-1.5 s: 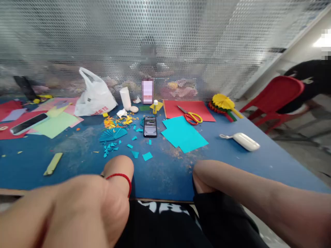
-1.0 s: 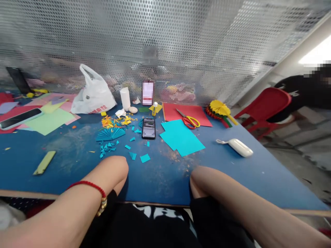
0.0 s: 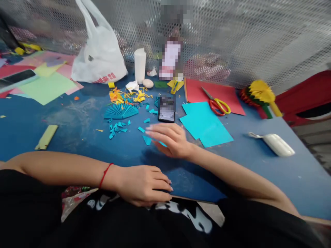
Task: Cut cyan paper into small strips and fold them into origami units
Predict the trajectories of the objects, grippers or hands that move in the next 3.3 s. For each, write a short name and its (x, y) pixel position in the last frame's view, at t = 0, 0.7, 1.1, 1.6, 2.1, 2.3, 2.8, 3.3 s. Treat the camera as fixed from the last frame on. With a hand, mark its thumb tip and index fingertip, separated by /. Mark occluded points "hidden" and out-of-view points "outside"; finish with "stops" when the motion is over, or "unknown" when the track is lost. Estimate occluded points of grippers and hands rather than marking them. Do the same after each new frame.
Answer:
small cyan paper square: (163, 144) hidden hidden hidden (165, 144) (175, 150) (175, 151) (172, 147)
folded cyan paper wedge: (147, 140) (147, 140) (147, 140) (153, 147) (159, 154) (159, 151) (156, 139) hidden
left hand: (158, 204)/(168, 200) (154, 139)/(158, 139) (151, 131)/(153, 126) (161, 141)/(152, 142) (159, 157)/(155, 149) (157, 151)/(154, 150) (153, 137)/(153, 137) (156, 140)/(158, 145)
right hand: (156, 147)/(147, 139) (155, 136)/(151, 137) (151, 143)/(154, 140) (156, 139)/(157, 136) (164, 150)/(164, 143) (165, 147)/(168, 147) (175, 148)/(175, 149) (176, 148)/(178, 152)

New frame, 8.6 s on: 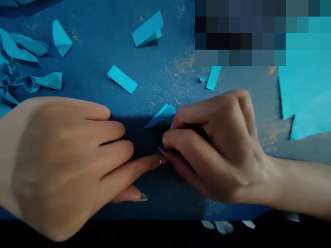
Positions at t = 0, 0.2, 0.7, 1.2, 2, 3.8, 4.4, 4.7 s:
small cyan paper square: (157, 147) (156, 145) (166, 146) (173, 147) (164, 171) hidden hidden hidden
left hand: (137, 188)/(151, 157) (135, 184)/(158, 155) (138, 184)/(158, 152) (159, 198)/(161, 142) unknown
right hand: (167, 141)/(168, 146) (171, 141)/(168, 144) (186, 126)/(182, 128) (193, 141)/(189, 137) (176, 194)/(175, 166) unknown

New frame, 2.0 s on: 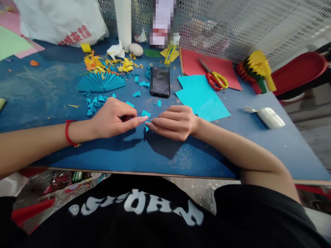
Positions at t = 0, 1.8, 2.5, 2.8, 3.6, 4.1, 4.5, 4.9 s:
red and yellow scissors: (214, 77) hidden (212, 91) (191, 121) (183, 125) (181, 125) (181, 126) (179, 124)
small cyan paper square: (147, 125) (144, 112) (149, 110) (147, 101) (146, 104) stops

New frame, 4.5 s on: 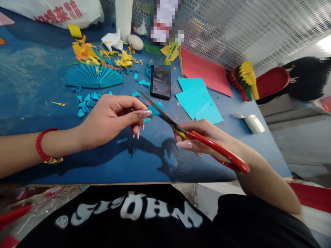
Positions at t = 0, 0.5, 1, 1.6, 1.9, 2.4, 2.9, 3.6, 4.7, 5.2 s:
red and yellow scissors: (190, 135) (187, 132) (184, 131) (184, 131) (186, 127) (203, 95) stops
small cyan paper square: (154, 110) (153, 110) (152, 109) (151, 111) (152, 112) (148, 117) (147, 118) (146, 128) (145, 117) (145, 116)
left hand: (152, 115)/(147, 123) (156, 116)/(148, 121) (152, 115)/(147, 119) (153, 116)/(146, 121) (154, 116)/(147, 122) (153, 114)/(140, 125) (159, 122)/(138, 130) (147, 126)/(142, 130) (147, 120)/(141, 123) (148, 124)/(143, 123)
right hand: (170, 149)/(189, 147) (170, 148)/(192, 145) (169, 148)/(192, 145) (168, 146)/(192, 144) (172, 140)/(194, 141) (198, 95)/(205, 90) (153, 126)/(146, 126) (154, 127)/(150, 135) (145, 122)/(145, 122) (146, 119)/(147, 121)

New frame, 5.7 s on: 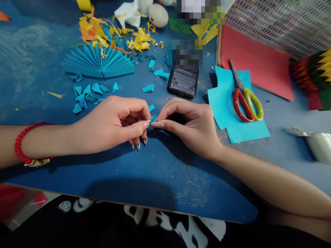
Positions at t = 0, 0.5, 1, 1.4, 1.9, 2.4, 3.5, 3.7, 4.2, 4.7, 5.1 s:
small cyan paper square: (152, 123) (152, 122) (152, 124) (152, 125) (152, 125) (154, 126) (154, 134) (154, 131) (154, 128) (152, 127) (151, 126)
left hand: (154, 130)/(146, 131) (155, 128)/(147, 133) (153, 129)/(148, 136) (148, 126)/(150, 136) (152, 130)/(151, 135) (151, 127)/(150, 136) (154, 137)/(147, 144) (154, 132)/(147, 140) (154, 128)/(149, 138) (166, 138)/(153, 137) (166, 147)/(150, 143)
right hand: (150, 124)/(156, 125) (150, 127)/(157, 126) (150, 129)/(158, 128) (149, 130)/(158, 128) (149, 128)/(158, 128) (146, 135)/(160, 121) (147, 142)/(162, 144) (150, 140)/(159, 143) (154, 131)/(160, 136) (150, 130)/(160, 136) (150, 131)/(160, 138)

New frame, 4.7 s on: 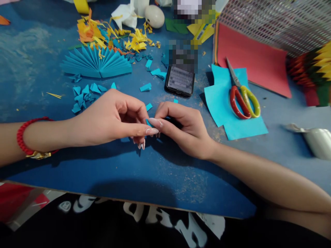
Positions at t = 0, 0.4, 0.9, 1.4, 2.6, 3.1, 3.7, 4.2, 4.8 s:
small cyan paper square: (149, 124) (147, 123) (149, 122) (150, 123) (152, 131) (147, 135) (151, 125) (151, 125) (149, 133)
left hand: (162, 135)/(150, 135) (162, 144)/(147, 140) (162, 135)/(150, 134) (160, 132)/(149, 136) (165, 132)/(146, 136) (163, 125)/(142, 134) (158, 118)/(146, 130) (158, 114)/(143, 131) (157, 122)/(136, 137)
right hand: (147, 127)/(157, 133) (147, 128)/(157, 135) (148, 125)/(156, 137) (149, 126)/(154, 137) (153, 128)/(161, 141) (146, 137)/(151, 145) (148, 130)/(156, 141) (145, 135)/(153, 141) (153, 133)/(156, 134)

